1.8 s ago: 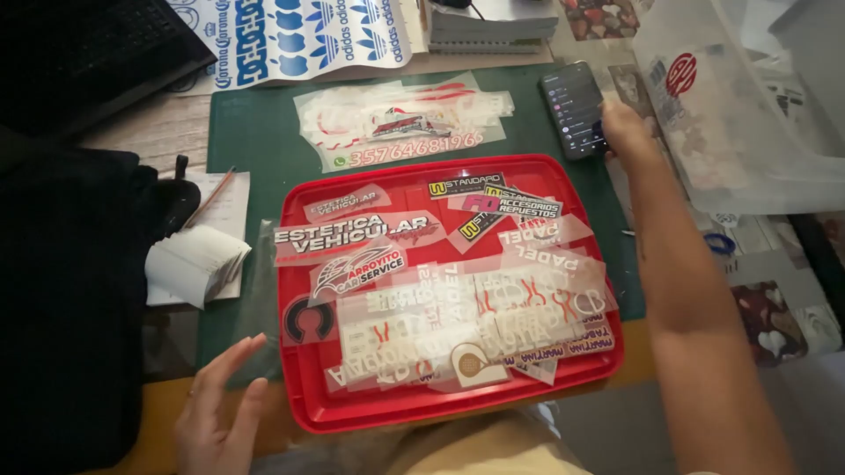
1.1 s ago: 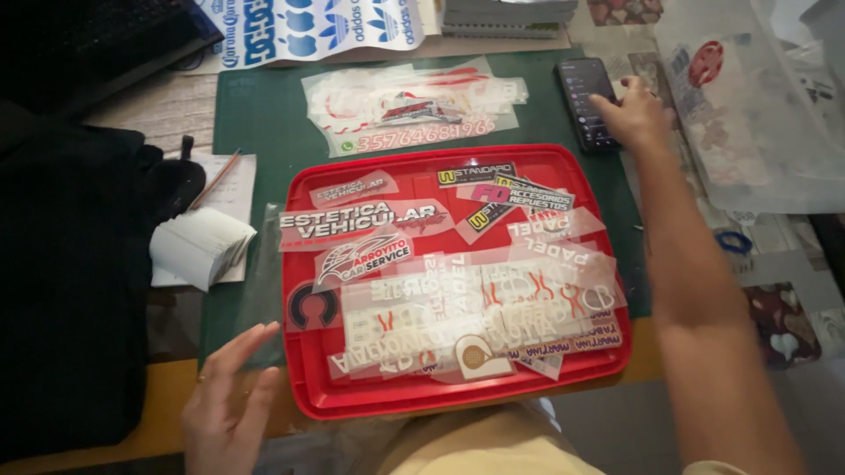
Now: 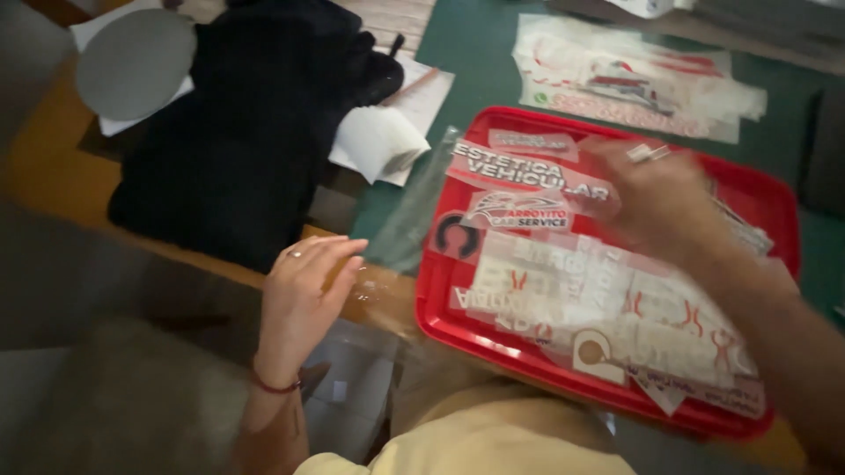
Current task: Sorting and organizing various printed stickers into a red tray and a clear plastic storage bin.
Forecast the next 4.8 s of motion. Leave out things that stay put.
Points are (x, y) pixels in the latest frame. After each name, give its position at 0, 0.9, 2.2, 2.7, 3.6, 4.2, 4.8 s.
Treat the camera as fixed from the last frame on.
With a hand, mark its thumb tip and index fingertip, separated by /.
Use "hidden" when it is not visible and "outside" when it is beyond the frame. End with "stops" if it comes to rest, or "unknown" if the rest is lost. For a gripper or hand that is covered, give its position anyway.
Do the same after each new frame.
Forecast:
left hand: (356, 263)/(363, 245) (360, 256)/(355, 222) (543, 389)/(557, 342) (576, 439)/(599, 404) (561, 421)/(594, 379) (591, 451)/(616, 408) outside
right hand: (571, 201)/(582, 148) (345, 166)/(391, 96) (603, 353)/(635, 266) (641, 325)/(648, 256) outside outside outside

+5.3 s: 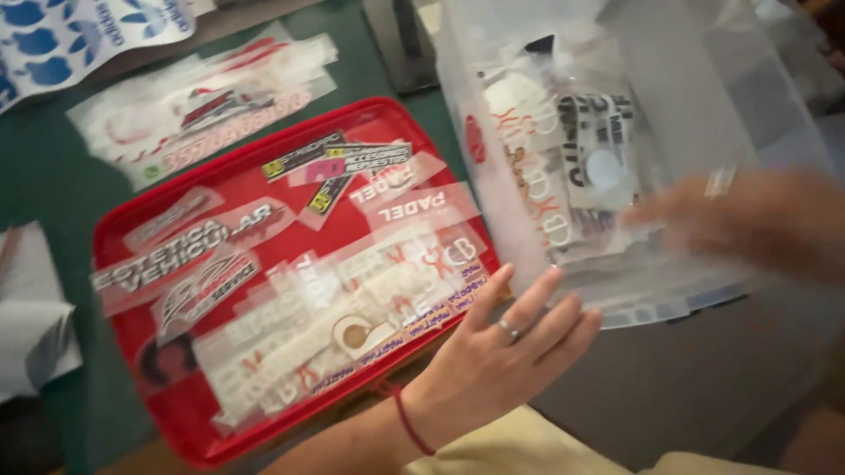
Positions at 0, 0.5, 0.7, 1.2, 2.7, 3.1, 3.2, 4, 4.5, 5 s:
clear plastic storage bin: (627, 152) (638, 140) (635, 137) (633, 142) (630, 144) (479, 245) (479, 245) (479, 245) (645, 160) (652, 154)
bagged black-and-white lettered stickers: (594, 148) (600, 144) (606, 122) (663, 45) (613, 142) stops
white and orange CB sticker sheet: (531, 172) (531, 172) (531, 172) (531, 172) (544, 73) (234, 354) (158, 445) (362, 315) (416, 269) (416, 269)
orange lettering sticker: (518, 172) (518, 172) (518, 172) (518, 172) (518, 172) (518, 172) (518, 172) (518, 172) (509, 176) (551, 136)
left hand: (569, 333)/(595, 313) (586, 337)/(612, 314) (583, 337)/(612, 314) (578, 340)/(612, 317) (552, 350)/(590, 321) (348, 379)/(201, 357) (268, 410)/(222, 367) (364, 343)/(336, 283) (589, 326)/(602, 310) (543, 270)/(547, 213)
right hand: (682, 238)/(637, 215) (566, 135)/(594, 99) (607, 103)/(597, 84) (690, 24)/(679, 15) (569, 45)/(564, 59) (343, 317)/(357, 290) (291, 340)/(336, 332) (564, 115)/(544, 106) (508, 192)/(500, 157) (582, 118)/(572, 126)

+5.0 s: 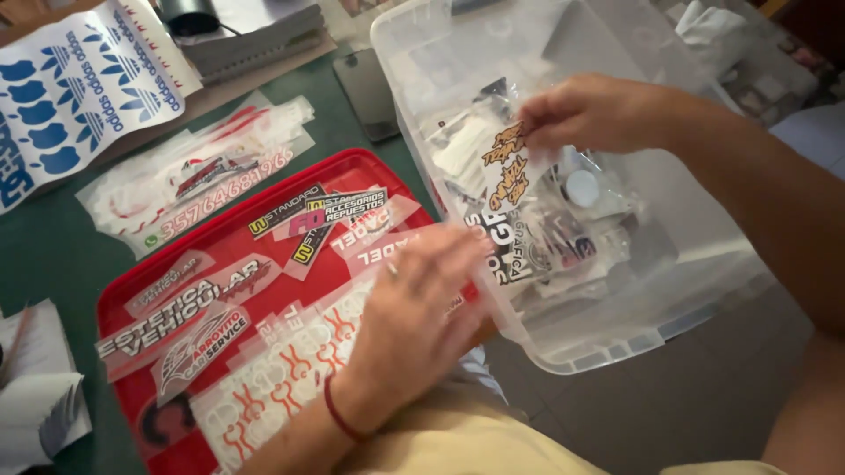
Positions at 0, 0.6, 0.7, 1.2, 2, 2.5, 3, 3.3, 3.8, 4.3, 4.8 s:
orange lettering sticker: (506, 165) (416, 215) (378, 289) (353, 362) stops
bundle of pale white stickers: (469, 142) (469, 142) (469, 142) (456, 148) (482, 104) (489, 85) (450, 123) stops
small clear plastic bag: (570, 251) (570, 251) (570, 251) (570, 251) (570, 251) (570, 251) (570, 251) (570, 251) (570, 251) (586, 227) (498, 138)
stack of assorted logo stickers: (573, 251) (573, 251) (573, 251) (573, 251) (573, 251) (573, 251) (573, 251) (573, 251) (573, 251) (589, 230) (485, 142)
left hand: (489, 295)/(484, 243) (387, 245)/(376, 259) (349, 300)/(342, 315) (340, 348)/(327, 306) (362, 355)/(356, 318) (368, 357)/(362, 321) (378, 368)/(375, 327) (391, 383)/(393, 336) (392, 389)/(389, 340) stops
right hand: (532, 145)/(525, 153) (503, 143)/(485, 133) (504, 124)/(491, 122) (465, 205)/(449, 135) (492, 76)/(483, 82) (513, 52)/(499, 61) (469, 170)/(472, 167) (543, 201)/(535, 204) (597, 185)/(606, 179) (562, 218)/(553, 208) (536, 133)/(540, 139)

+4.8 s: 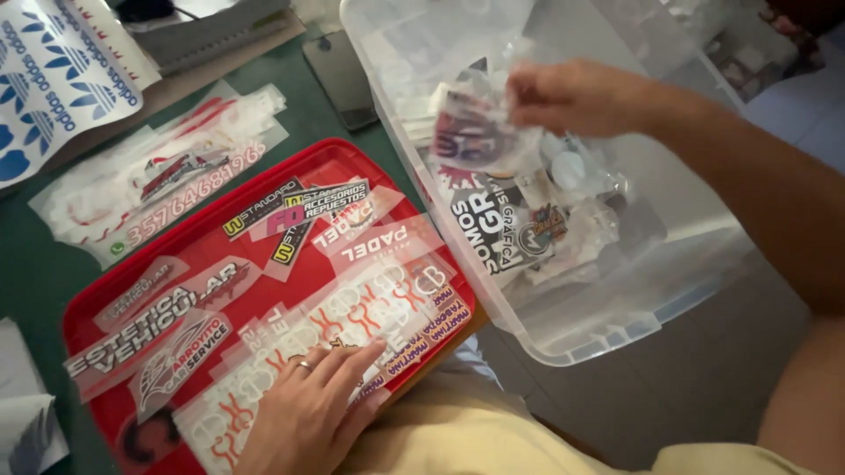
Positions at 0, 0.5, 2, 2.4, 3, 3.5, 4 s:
small clear plastic bag: (482, 125) (485, 115) (180, 383) (179, 374) (164, 364) (208, 367) (197, 390)
stack of assorted logo stickers: (469, 129) (462, 129) outside outside outside (126, 470) outside
left hand: (382, 394)/(380, 343) (368, 351)/(359, 288) (305, 289)/(295, 250) (289, 292)/(287, 266) (285, 319)/(269, 279) (304, 340)/(290, 335) (292, 359)/(278, 359)
right hand: (520, 117)/(524, 123) (556, 40)/(550, 27) (387, 176)/(392, 171) (402, 151)/(403, 142) (394, 169)/(399, 159) (358, 198)/(374, 170) (362, 220)/(328, 237)

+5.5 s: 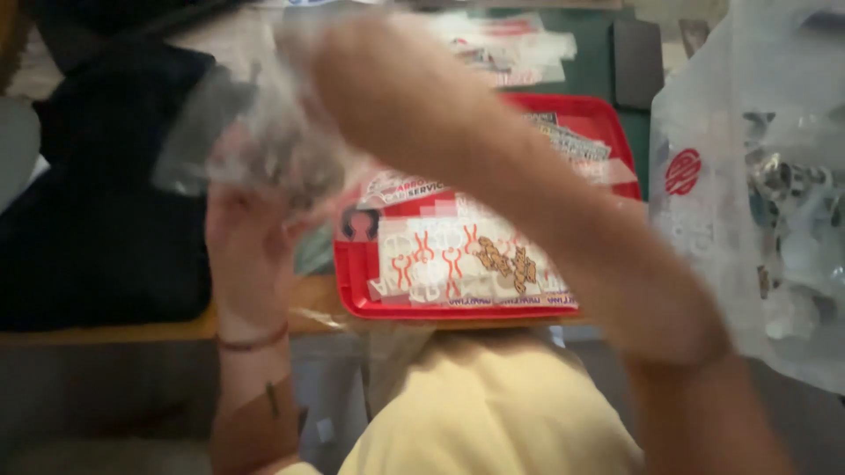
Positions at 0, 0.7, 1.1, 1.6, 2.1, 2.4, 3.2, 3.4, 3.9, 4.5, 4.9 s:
small clear plastic bag: (257, 132) (456, 236) (417, 209) (415, 193) (408, 204) (397, 200) stops
stack of assorted logo stickers: (284, 156) (466, 237) (520, 206) (560, 186) (531, 231) (494, 259) (475, 239) (473, 246) (465, 240) (483, 242) (473, 237)
navy number 36 sticker: hidden hidden hidden hidden hidden hidden (488, 219) (512, 218) (556, 201) (536, 197) (595, 166)
round maple leaf sticker: hidden hidden hidden hidden hidden hidden hidden (476, 250) (471, 248) (515, 243) (559, 212)
left hand: (288, 190)/(256, 131) (443, 251)/(442, 222) (395, 237)/(396, 199) (366, 234)/(338, 183) (424, 246)/(404, 193) (478, 278)/(504, 230) (475, 285)/(489, 241) (478, 285)/(488, 244) (490, 245)/(471, 218) (500, 270)/(490, 226) (469, 285)/(480, 234)
right hand: (361, 84)/(338, 91) (485, 246)/(475, 217) (528, 213)/(526, 200) (562, 191)/(568, 171) (546, 237)/(541, 217) (512, 255)/(487, 238) (499, 237)/(517, 231) (512, 217)/(524, 219) (563, 206)/(567, 185) (519, 223)/(533, 247) (585, 197)/(582, 196)

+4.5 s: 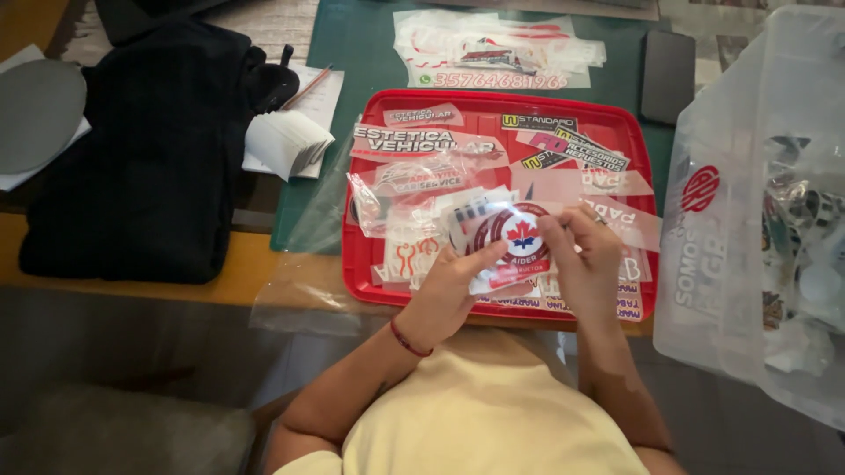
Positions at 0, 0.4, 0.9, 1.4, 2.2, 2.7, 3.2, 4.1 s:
stack of assorted logo stickers: (491, 237) (483, 233) (474, 230) (474, 226) (478, 220) (472, 219) (478, 223) (471, 217)
navy number 36 sticker: (548, 195) (611, 169) (590, 168) (571, 179) (549, 204) (601, 183) (549, 199) (566, 197)
round maple leaf sticker: (523, 240) (570, 213) (557, 215) (544, 215) (529, 220) (575, 200) (531, 217) (545, 213)
left hand: (506, 266)/(500, 223) (475, 280)/(490, 230) (497, 228)/(483, 203) (497, 231)/(479, 200) (503, 233)/(488, 206) (492, 223)/(478, 195) (509, 235)/(493, 206) (512, 233)/(500, 197)
right hand: (528, 220)/(540, 246) (598, 200)/(595, 199) (575, 201)/(561, 187) (562, 208)/(560, 191) (510, 244)/(515, 242) (557, 207)/(552, 238) (506, 238)/(509, 244) (507, 226)/(513, 242)

